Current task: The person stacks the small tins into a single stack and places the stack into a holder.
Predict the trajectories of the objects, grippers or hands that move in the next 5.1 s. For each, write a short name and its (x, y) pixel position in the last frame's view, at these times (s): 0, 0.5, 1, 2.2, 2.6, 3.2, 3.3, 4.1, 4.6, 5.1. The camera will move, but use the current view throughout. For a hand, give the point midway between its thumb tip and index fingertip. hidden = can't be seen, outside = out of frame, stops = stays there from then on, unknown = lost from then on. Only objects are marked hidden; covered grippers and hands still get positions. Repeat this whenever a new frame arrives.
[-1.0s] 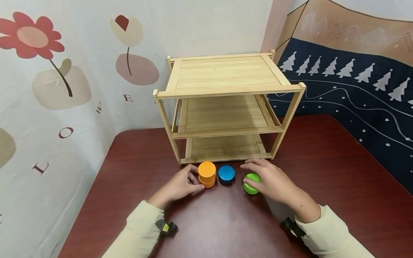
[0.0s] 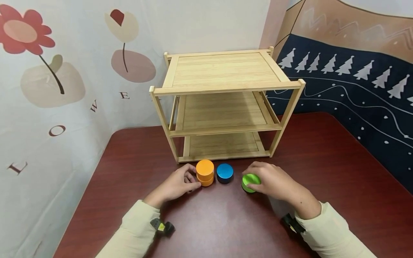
green round tin: (250, 183) (250, 183) (248, 182) (247, 181) (247, 181) (247, 181) (246, 181) (243, 180) (240, 177) (238, 177)
right hand: (240, 182) (240, 184) (239, 184) (238, 183) (237, 184) (238, 184) (238, 184) (234, 183) (232, 182) (229, 182)

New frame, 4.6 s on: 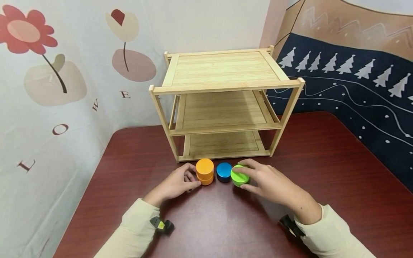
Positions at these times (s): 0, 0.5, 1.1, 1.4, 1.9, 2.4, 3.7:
green round tin: (240, 176) (238, 176) (235, 177) (231, 177) (226, 173) (221, 170) (208, 163)
right hand: (231, 181) (229, 181) (226, 182) (222, 183) (217, 178) (212, 175) (199, 168)

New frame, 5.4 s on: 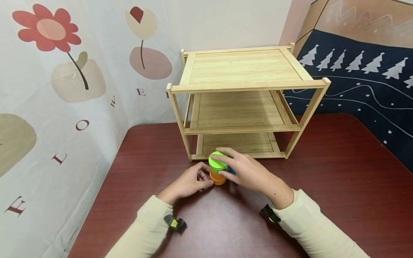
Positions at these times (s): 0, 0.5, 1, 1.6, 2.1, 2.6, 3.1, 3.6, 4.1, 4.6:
right hand: (209, 166) (213, 162) (220, 161) (225, 161) (226, 164) (226, 166) (226, 167) (226, 171) stops

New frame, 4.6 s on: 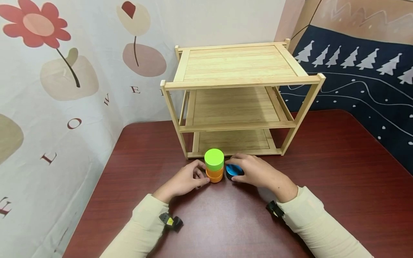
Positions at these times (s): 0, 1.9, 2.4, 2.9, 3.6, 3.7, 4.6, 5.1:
blue round tin: (234, 171) (234, 171) (233, 170) (233, 167) (234, 165) (234, 164) (233, 160) (233, 159)
right hand: (223, 171) (223, 171) (223, 169) (223, 166) (224, 163) (224, 163) (223, 160) (223, 159)

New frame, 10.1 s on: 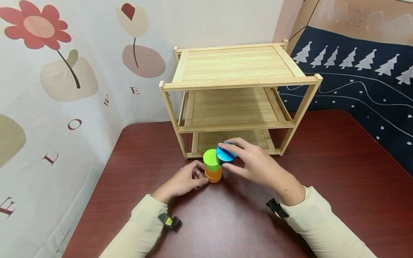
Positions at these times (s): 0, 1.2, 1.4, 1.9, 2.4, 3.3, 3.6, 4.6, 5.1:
blue round tin: (226, 155) (218, 154) (217, 154) (214, 155) stops
right hand: (216, 157) (208, 157) (207, 157) (203, 157) (202, 157) (202, 155) (201, 155) (208, 151) (216, 150)

